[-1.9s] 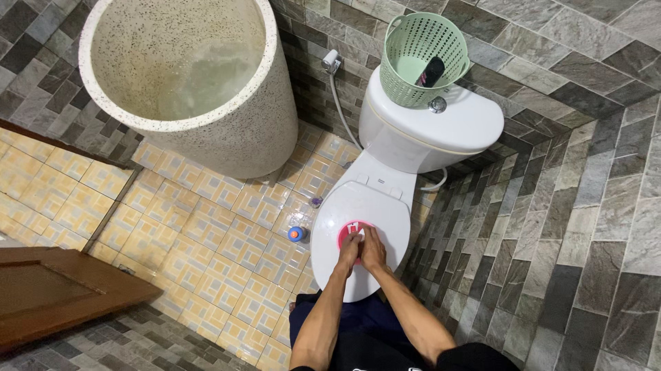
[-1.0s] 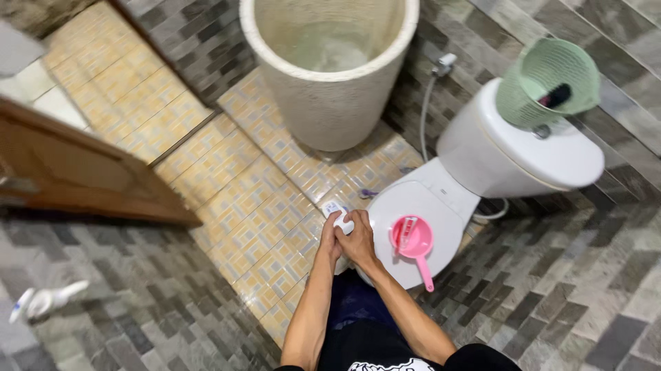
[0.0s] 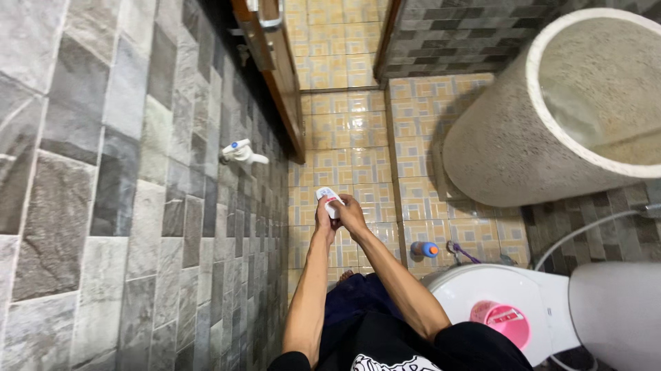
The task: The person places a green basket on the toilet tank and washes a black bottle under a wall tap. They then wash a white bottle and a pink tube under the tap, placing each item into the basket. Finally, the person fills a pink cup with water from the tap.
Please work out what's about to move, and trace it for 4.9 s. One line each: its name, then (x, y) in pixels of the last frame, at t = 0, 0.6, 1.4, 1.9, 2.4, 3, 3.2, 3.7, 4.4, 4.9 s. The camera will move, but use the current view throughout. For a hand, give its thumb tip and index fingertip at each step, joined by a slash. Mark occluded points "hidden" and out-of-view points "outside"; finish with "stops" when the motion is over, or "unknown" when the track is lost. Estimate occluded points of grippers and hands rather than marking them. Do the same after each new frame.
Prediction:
white bottle with red label: (329, 201) (301, 169) hidden hidden hidden hidden hidden (300, 167) (303, 167) (289, 154)
white tap handle with blue dot: (237, 146) (237, 146) (264, 133) (271, 129) (273, 131) (275, 132) (275, 133) (274, 139) stops
left hand: (325, 196)/(336, 199) (299, 169)/(297, 167) (279, 129)/(267, 133) (283, 125)/(274, 130) (281, 125)/(278, 135) (280, 124)/(274, 133) (283, 136)/(266, 131) (296, 152)/(303, 144) (297, 155)/(286, 148) (294, 155)/(295, 151)
right hand: (332, 201)/(337, 197) (305, 168)/(301, 171) (298, 161)/(288, 164) (304, 158)/(294, 161) (302, 154)/(295, 158) (300, 156)/(294, 158) (301, 154)/(292, 156) (299, 157)/(296, 153) (294, 150)/(288, 155) (298, 154)/(291, 148)

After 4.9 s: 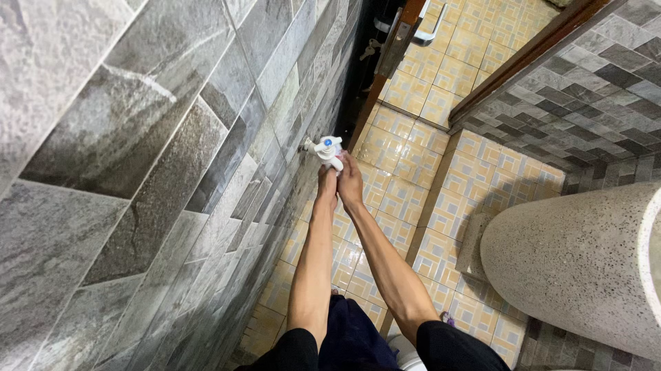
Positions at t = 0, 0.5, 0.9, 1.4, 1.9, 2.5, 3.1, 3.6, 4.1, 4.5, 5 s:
white bottle with red label: (334, 160) (345, 161) (343, 168) (342, 172) (342, 173) (349, 169) (339, 181) (334, 165) (337, 159) (337, 173) (340, 183)
left hand: (337, 162)/(339, 158) (339, 153)/(347, 150) (337, 159)/(341, 154) (329, 154)/(327, 148) (332, 160)/(345, 156) (350, 159)/(346, 155) (334, 163)/(337, 154) (322, 161)/(324, 155) (328, 167)/(327, 159) (338, 157)/(341, 156) (333, 166)/(335, 163)
right hand: (344, 165)/(339, 155) (362, 164)/(341, 158) (354, 160)/(335, 158) (338, 174)/(340, 163) (340, 181)/(340, 165) (348, 174)/(354, 170) (345, 171)/(337, 182) (333, 171)/(334, 154) (334, 163)/(332, 154) (343, 165)/(337, 169) (347, 174)/(340, 177)

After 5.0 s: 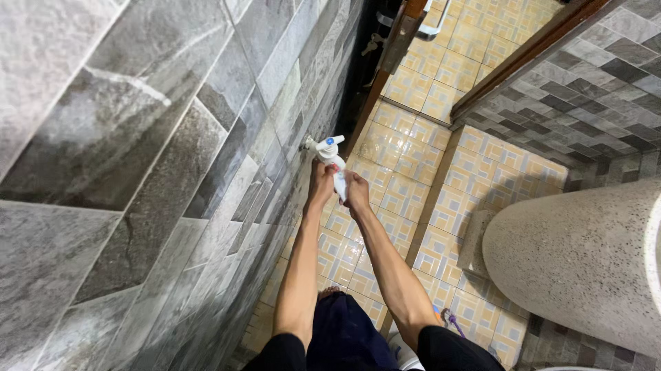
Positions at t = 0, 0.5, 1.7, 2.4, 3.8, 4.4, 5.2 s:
white bottle with red label: (340, 182) (335, 167) (337, 189) (372, 188) outside outside outside
left hand: (333, 165)/(335, 162) (341, 173)/(328, 156) (351, 134)/(317, 141) (343, 168)/(310, 166) (430, 266)/(436, 275) (517, 362)/(519, 365) outside
right hand: (347, 173)/(339, 175) (338, 150)/(331, 149) (337, 160)/(328, 160) (341, 189)/(354, 170) (447, 312)/(471, 307) outside outside

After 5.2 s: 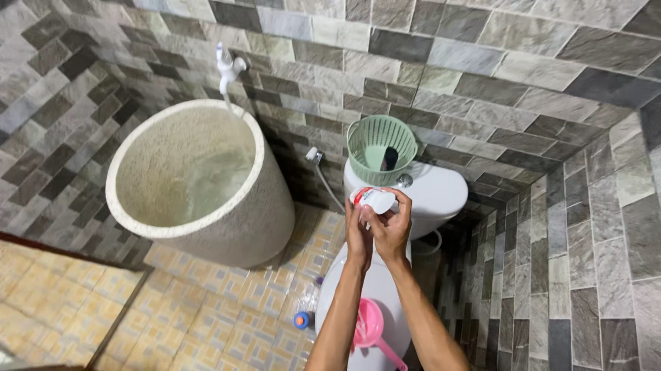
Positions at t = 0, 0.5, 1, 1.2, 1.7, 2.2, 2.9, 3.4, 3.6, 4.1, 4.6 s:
white bottle with red label: (373, 200) (406, 127) (399, 127) (406, 126) (409, 128) (412, 100) stops
pink and white toothpaste tube: (360, 323) (360, 323) (360, 323) (360, 323) (360, 323) (360, 323) (360, 323) (360, 323) (360, 323) (360, 323) (359, 274)
left hand: (357, 206)/(349, 195) (389, 146)/(391, 135) (396, 141)/(386, 133) (400, 137)/(391, 134) (406, 138)/(396, 135) (384, 157)/(386, 152) (357, 261)/(354, 259) (360, 262)/(360, 263) (359, 263)/(360, 265) (361, 271)/(353, 275) (350, 273)/(360, 275)
right hand: (367, 208)/(388, 189) (397, 131)/(419, 120) (392, 137)/(404, 123) (397, 136)/(410, 122) (402, 136)/(413, 125) (390, 155)/(390, 153) (355, 273)/(356, 262) (350, 283)/(357, 269) (348, 288)/(358, 266) (351, 280)/(360, 261) (362, 272)/(364, 266)

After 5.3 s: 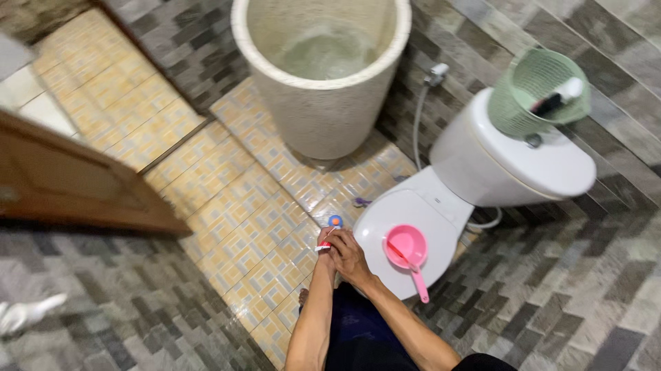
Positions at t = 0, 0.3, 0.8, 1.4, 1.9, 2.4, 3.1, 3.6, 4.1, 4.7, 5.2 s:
pink and white toothpaste tube: (325, 244) outside outside outside hidden hidden outside outside outside outside outside
left hand: (330, 225)/(342, 227) (259, 241)/(271, 239) (197, 265)/(202, 257) (54, 266)/(48, 267) (68, 259)/(61, 263) (55, 260)/(57, 263) (147, 246)/(152, 239) (152, 228)/(158, 222) (143, 239)/(151, 233) (139, 255)/(135, 255) (143, 241)/(144, 236)
right hand: (330, 250)/(326, 241) (242, 275)/(239, 269) (163, 264)/(164, 257) (141, 250)/(136, 254) (132, 246)/(130, 254) (128, 246)/(123, 256) (140, 252)/(142, 256) (157, 237)/(157, 247) (136, 245)/(141, 251) (135, 236)/(140, 247) (148, 253)/(153, 258)

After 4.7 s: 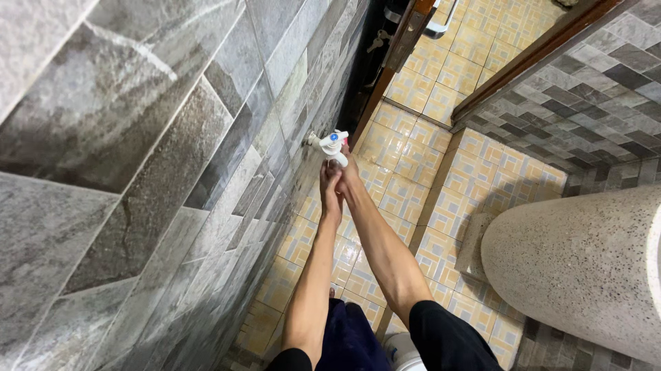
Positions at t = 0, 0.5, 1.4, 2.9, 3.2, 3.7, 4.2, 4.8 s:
pink and white toothpaste tube: (344, 147) (343, 171) (347, 168) (344, 200) (361, 213) (376, 247) (411, 295) outside
left hand: (337, 170)/(329, 158) (343, 158)/(344, 154) (349, 163)/(352, 166) (343, 184)/(352, 183) (362, 185)/(368, 191) (381, 228)/(382, 236) (400, 264)/(406, 272) (468, 311)/(459, 303)
right hand: (342, 145)/(333, 155) (342, 177)/(338, 184) (349, 177)/(342, 181) (349, 204)/(351, 197) (363, 224)/(369, 213) (389, 262)/(395, 265) (422, 309)/(435, 297) outside

